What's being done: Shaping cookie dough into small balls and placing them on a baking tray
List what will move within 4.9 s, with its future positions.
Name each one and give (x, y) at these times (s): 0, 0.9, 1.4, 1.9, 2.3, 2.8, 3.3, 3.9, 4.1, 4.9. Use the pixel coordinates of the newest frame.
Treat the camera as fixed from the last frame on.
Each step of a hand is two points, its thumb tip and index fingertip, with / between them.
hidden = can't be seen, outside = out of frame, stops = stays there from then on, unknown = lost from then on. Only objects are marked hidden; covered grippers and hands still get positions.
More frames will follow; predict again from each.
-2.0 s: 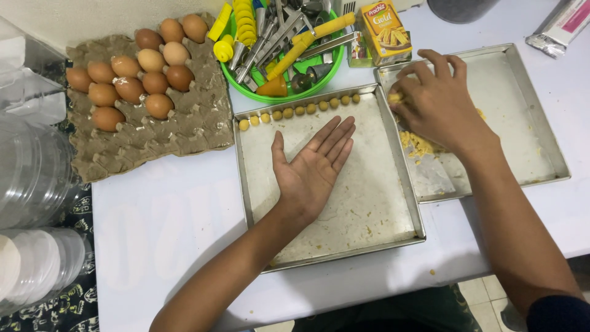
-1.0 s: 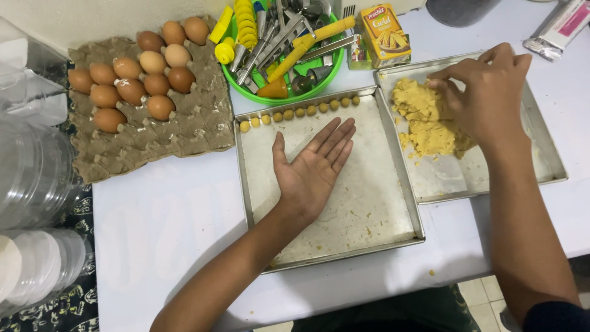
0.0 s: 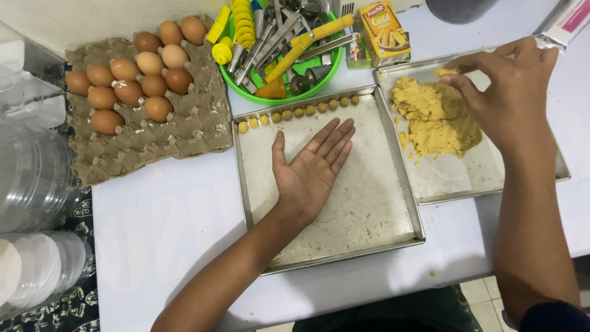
small yellow dough ball: (445, 72) (434, 91) (441, 86) (451, 88) (457, 92) (468, 95) (456, 78) (447, 87) (453, 79) (316, 175)
right hand: (440, 79)/(457, 67) (437, 98)/(445, 90) (449, 93)/(444, 87) (460, 96)/(453, 94) (469, 99)/(457, 95) (473, 103)/(471, 95) (462, 80)/(457, 77) (450, 91)/(450, 89) (461, 86)/(455, 78) (323, 177)/(324, 169)

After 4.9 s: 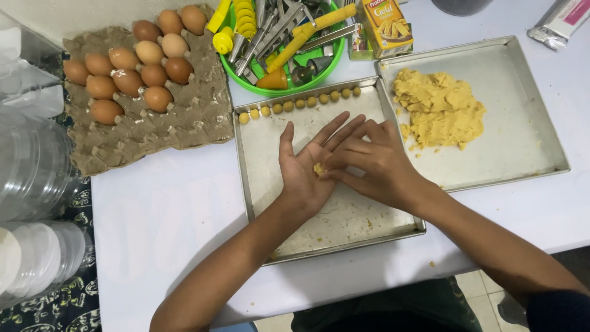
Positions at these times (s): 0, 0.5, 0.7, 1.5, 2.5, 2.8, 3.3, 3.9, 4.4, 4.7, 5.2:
small yellow dough ball: (319, 169) (328, 166) (328, 165) (325, 164) hidden hidden hidden (331, 166) (328, 154) (327, 157) (324, 162)
left hand: (288, 123)/(348, 112) (288, 124)/(350, 113) (288, 125)/(348, 115) (280, 127)/(343, 114) (278, 127)/(344, 113) (281, 128)/(349, 119) (281, 126)/(352, 117) (283, 129)/(352, 120) (282, 127)/(353, 120) (278, 128)/(350, 116) (278, 130)/(345, 119)
right hand: (326, 170)/(327, 162) (335, 161)/(331, 156) (339, 159)/(338, 156) (335, 158)/(328, 156) (324, 205)/(315, 182) (319, 199)/(312, 167) (342, 187)/(337, 171) (347, 217)/(324, 183) (333, 182)/(325, 147) (350, 202)/(334, 163) (341, 221)/(313, 176)

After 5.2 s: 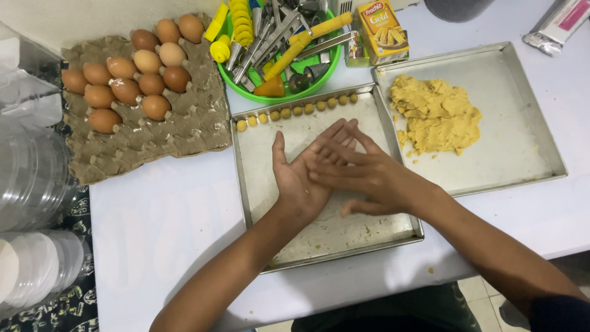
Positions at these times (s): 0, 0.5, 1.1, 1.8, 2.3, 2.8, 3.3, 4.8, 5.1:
small yellow dough ball: (319, 164) (317, 169) (315, 179) (318, 179) (320, 178) (319, 174) hidden (320, 159) (331, 149)
right hand: (336, 222)/(309, 178) (327, 173)/(325, 159) (317, 183)/(315, 172) (315, 186)/(316, 174) (316, 184)/(320, 170) (319, 180)/(320, 166) (319, 220)/(307, 187) (326, 172)/(326, 150) (337, 156)/(338, 142)

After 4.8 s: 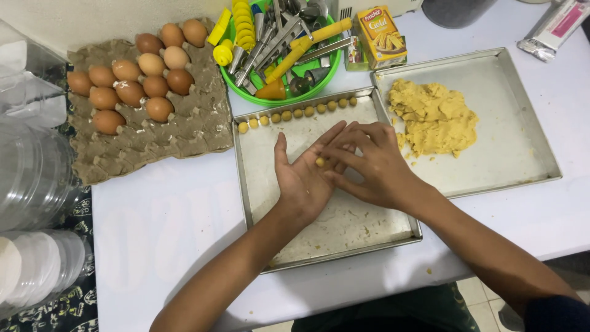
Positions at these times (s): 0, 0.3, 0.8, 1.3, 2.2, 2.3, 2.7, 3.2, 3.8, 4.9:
small yellow dough ball: (320, 161) (331, 151) (364, 102) stops
right hand: (325, 174)/(326, 152) (337, 158)/(337, 145) (369, 107)/(367, 96) (370, 108)/(361, 100) (394, 97)/(384, 82) (391, 96)/(385, 77) (392, 94)/(387, 75) (410, 90)/(417, 70) (390, 98)/(394, 87) (419, 83)/(419, 78)

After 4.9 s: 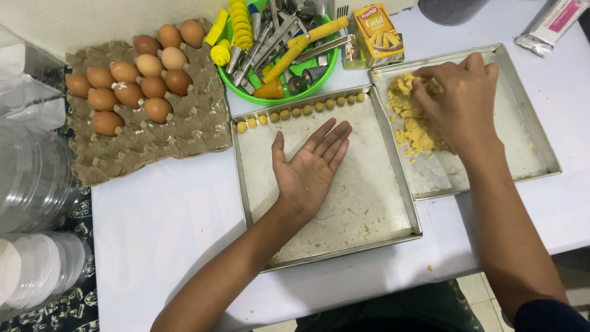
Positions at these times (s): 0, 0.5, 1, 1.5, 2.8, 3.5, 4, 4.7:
small yellow dough ball: (416, 79) (431, 66) (321, 161) hidden hidden (315, 174) (315, 174) hidden
left hand: (281, 131)/(334, 121) (281, 131)/(333, 121) (281, 133)/(336, 120) (279, 138)/(337, 124) (281, 136)/(348, 124) stops
right hand: (418, 81)/(419, 76) (429, 67)/(433, 63) (333, 161)/(323, 155) (321, 191)/(305, 178) (337, 222)/(310, 171) (334, 174)/(333, 157) (328, 180)/(320, 174) (324, 181)/(321, 170)

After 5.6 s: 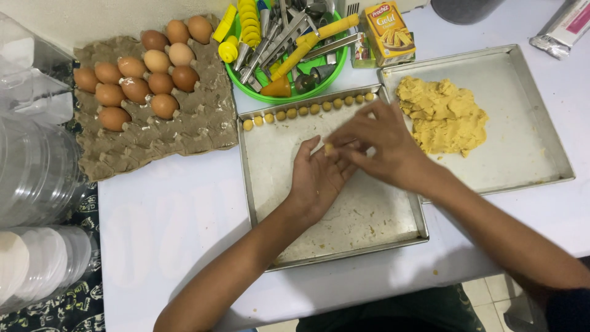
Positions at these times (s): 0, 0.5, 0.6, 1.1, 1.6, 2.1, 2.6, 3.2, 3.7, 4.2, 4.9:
small yellow dough ball: (329, 148) (249, 127) (246, 131) (245, 136) (252, 129) stops
left hand: (315, 137)/(350, 135) (326, 140)/(350, 140) (325, 138)/(351, 140) (325, 134)/(352, 135) (313, 138)/(341, 140) (310, 128)/(333, 135) (320, 102)/(341, 115) (300, 126)/(317, 126) (300, 137)/(315, 133) (306, 138)/(320, 132) (314, 129)/(333, 120)
right hand: (335, 151)/(333, 144) (254, 130)/(251, 123) (254, 133)/(250, 125) (249, 137)/(250, 133) (345, 71)/(338, 48) (460, 91)/(454, 67) (459, 78)/(467, 71) (476, 76)/(478, 73) (475, 76)/(464, 73) (462, 80)/(461, 75) (443, 83)/(456, 72)

